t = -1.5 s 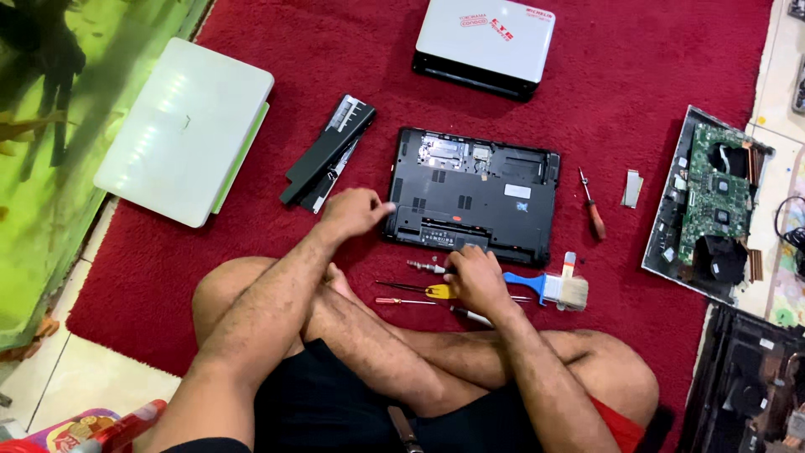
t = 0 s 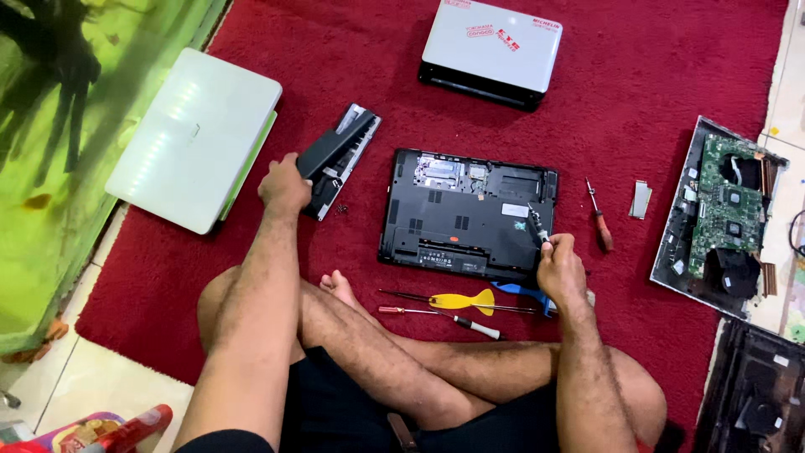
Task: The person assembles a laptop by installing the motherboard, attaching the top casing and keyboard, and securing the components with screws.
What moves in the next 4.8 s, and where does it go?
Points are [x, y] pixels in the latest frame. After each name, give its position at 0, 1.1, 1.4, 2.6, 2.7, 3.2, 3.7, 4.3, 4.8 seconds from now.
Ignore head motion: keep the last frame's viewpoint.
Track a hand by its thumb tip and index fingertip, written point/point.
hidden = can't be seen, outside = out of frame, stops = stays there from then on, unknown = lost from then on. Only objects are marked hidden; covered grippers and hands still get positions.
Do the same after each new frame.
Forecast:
black and silver screwdriver: [541, 233] [538, 233] [536, 232] [546, 218] [540, 216] [517, 183] [515, 183] [538, 177] [537, 177]
small black ribbon cable: hidden hidden [354, 170] [513, 208] [512, 208] [495, 189] stops
left hand: [309, 183]/[295, 156] [333, 185]/[336, 183] [374, 167]/[375, 162] [506, 195]/[500, 189] [505, 200]/[502, 192] [491, 184]/[491, 182] stops
right hand: [548, 245]/[551, 243] [545, 245]/[547, 243] [542, 243]/[546, 241] [518, 213]/[526, 210] [518, 210]/[522, 208] [504, 187]/[507, 185] [501, 188]/[504, 186] [516, 179]/[522, 172] [515, 178]/[522, 171]

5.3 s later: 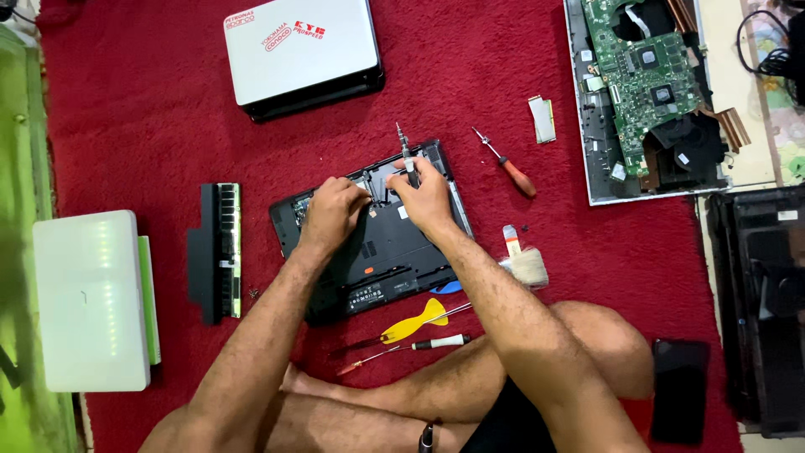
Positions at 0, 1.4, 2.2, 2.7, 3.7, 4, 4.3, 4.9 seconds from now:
black and silver screwdriver: [409, 164] [409, 164] [419, 161] [470, 227] [467, 231] [464, 230] [351, 319] [308, 321]
left hand: [368, 201]/[368, 200] [366, 199]/[364, 187] [364, 201]/[364, 196] [310, 329]/[300, 309] [259, 299]/[253, 301] [243, 322]/[249, 321] [267, 347]/[268, 337] [275, 322]/[279, 316]
right hand: [386, 181]/[393, 168] [387, 183]/[395, 170] [408, 176]/[408, 164] [465, 243]/[478, 222] [459, 249]/[470, 224] [453, 249]/[451, 209] [350, 323]/[344, 313] [309, 314]/[313, 313]

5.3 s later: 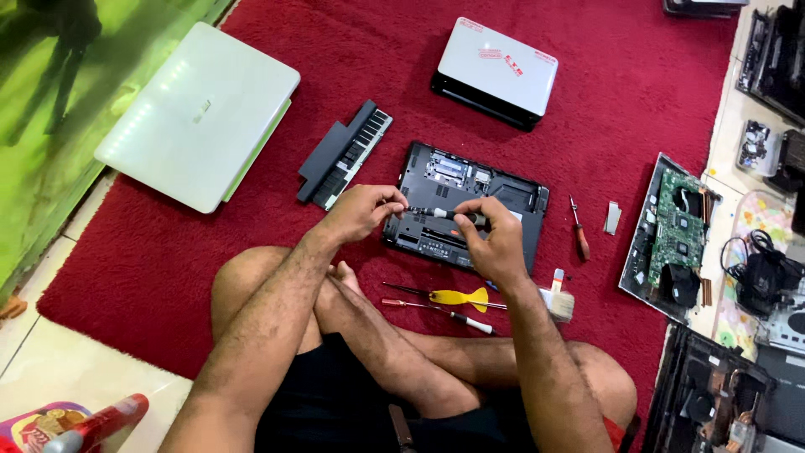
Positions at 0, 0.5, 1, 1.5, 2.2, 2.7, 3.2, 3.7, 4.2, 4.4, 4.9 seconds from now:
black and silver screwdriver: [453, 215] [443, 208] [399, 221] [386, 222] hidden hidden hidden hidden hidden hidden [411, 215]
left hand: [404, 206]/[406, 213] [399, 211]/[397, 213] [374, 241]/[380, 240] [371, 245]/[375, 242] [330, 194]/[331, 197] [336, 195]/[340, 202] [345, 203]/[344, 210] [378, 202]/[377, 212] [380, 211]/[380, 223] [380, 220]/[379, 232] [385, 226]/[388, 224]
right hand: [458, 216]/[457, 212] [443, 210]/[443, 200] [399, 218]/[405, 219] [394, 219]/[395, 220] [387, 218]/[389, 208] [390, 218]/[389, 206] [389, 226]/[384, 208] [392, 219]/[388, 210] [388, 220]/[391, 215] [392, 218]/[391, 213] [410, 219]/[409, 213]

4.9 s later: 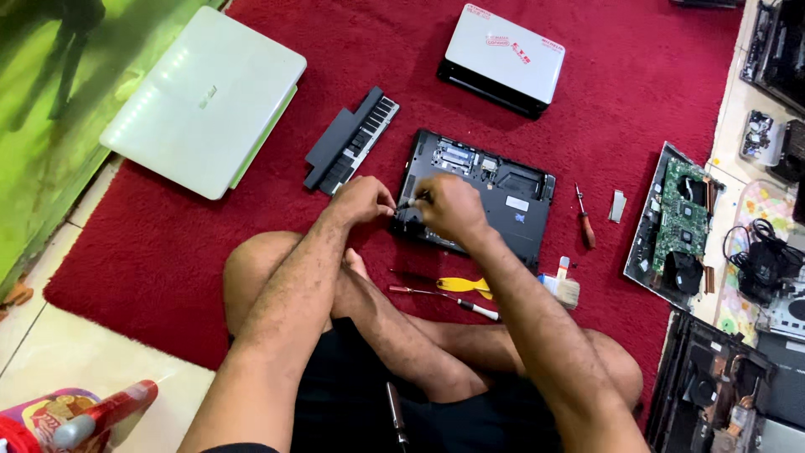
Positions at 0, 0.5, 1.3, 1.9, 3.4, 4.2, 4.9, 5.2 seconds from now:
left hand: [391, 213]/[394, 211] [396, 216]/[401, 207] [378, 235]/[385, 234] [345, 174]/[348, 176] [388, 190]/[397, 189] [394, 191]/[394, 190] [394, 191]/[395, 188] [385, 190]/[385, 189]
right hand: [417, 205]/[416, 199] [431, 203]/[428, 195] [395, 214]/[395, 215] [393, 212]/[388, 203] [395, 223]/[380, 203] [404, 209]/[395, 189] [404, 217]/[398, 188] [399, 215]/[392, 197]

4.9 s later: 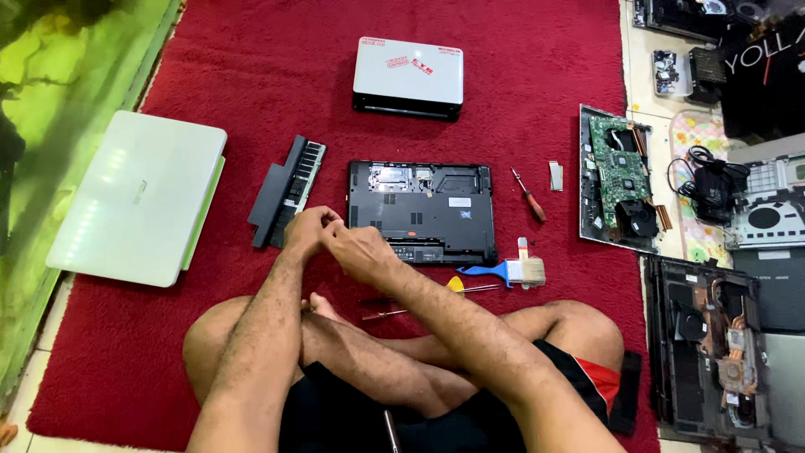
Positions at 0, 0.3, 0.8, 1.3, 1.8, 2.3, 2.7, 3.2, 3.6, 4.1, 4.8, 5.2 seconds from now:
black and silver screwdriver: hidden hidden hidden [439, 225] [529, 240] [523, 241] hidden hidden hidden hidden hidden [505, 248]
left hand: [339, 226]/[340, 222] [334, 226]/[334, 225] [342, 247]/[346, 250] [396, 237]/[397, 232] [482, 247]/[481, 242] [496, 257]/[498, 249] [496, 262]/[491, 241] [501, 253]/[500, 245] [499, 262]/[501, 239] [455, 260]/[456, 231] [301, 233]/[304, 231] [304, 235]/[297, 235]
right hand: [349, 248]/[335, 223] [347, 247]/[335, 232] [344, 252]/[335, 239] [437, 226]/[436, 218] [525, 239]/[525, 231] [529, 242]/[530, 241] [521, 249]/[511, 238] [517, 244]/[512, 241] [509, 255]/[513, 240] [515, 245]/[509, 237] [508, 242]/[505, 236] [518, 252]/[513, 244]

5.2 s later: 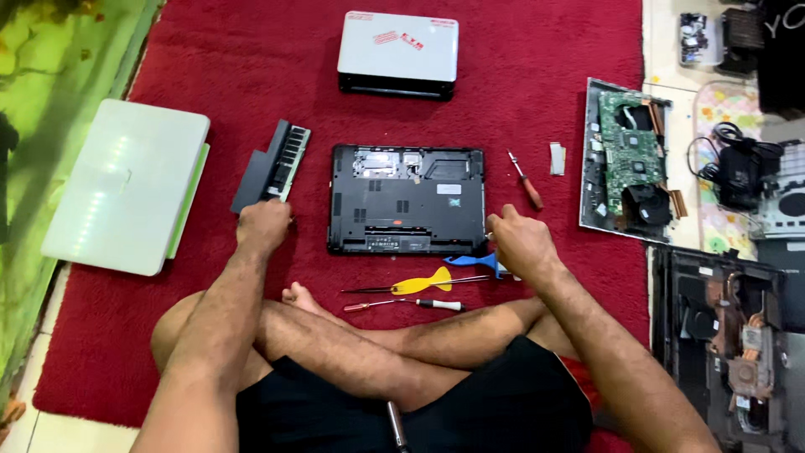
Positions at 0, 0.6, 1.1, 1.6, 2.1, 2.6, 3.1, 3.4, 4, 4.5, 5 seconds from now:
black and silver screwdriver: [489, 235] [501, 231] [532, 236] [534, 234] [504, 238] [501, 238] [498, 238] [496, 237] [489, 233] stops
left hand: [285, 221]/[278, 221] [410, 223]/[411, 222] [483, 238]/[483, 236] [485, 238]/[487, 237] [476, 265]/[485, 236] [475, 267]/[480, 240] [343, 189]/[346, 176] [278, 217]/[280, 216] [292, 210]/[285, 212] [286, 190]/[279, 198] [304, 202]/[304, 202]
right hand: [503, 240]/[498, 231] [499, 232]/[499, 222] [530, 237]/[529, 229] [531, 235]/[532, 229] [508, 240]/[511, 239] [496, 239]/[499, 240] [493, 235]/[501, 237] [497, 244]/[483, 210] [488, 230]/[491, 220] [490, 227]/[486, 214] [491, 232]/[478, 210]

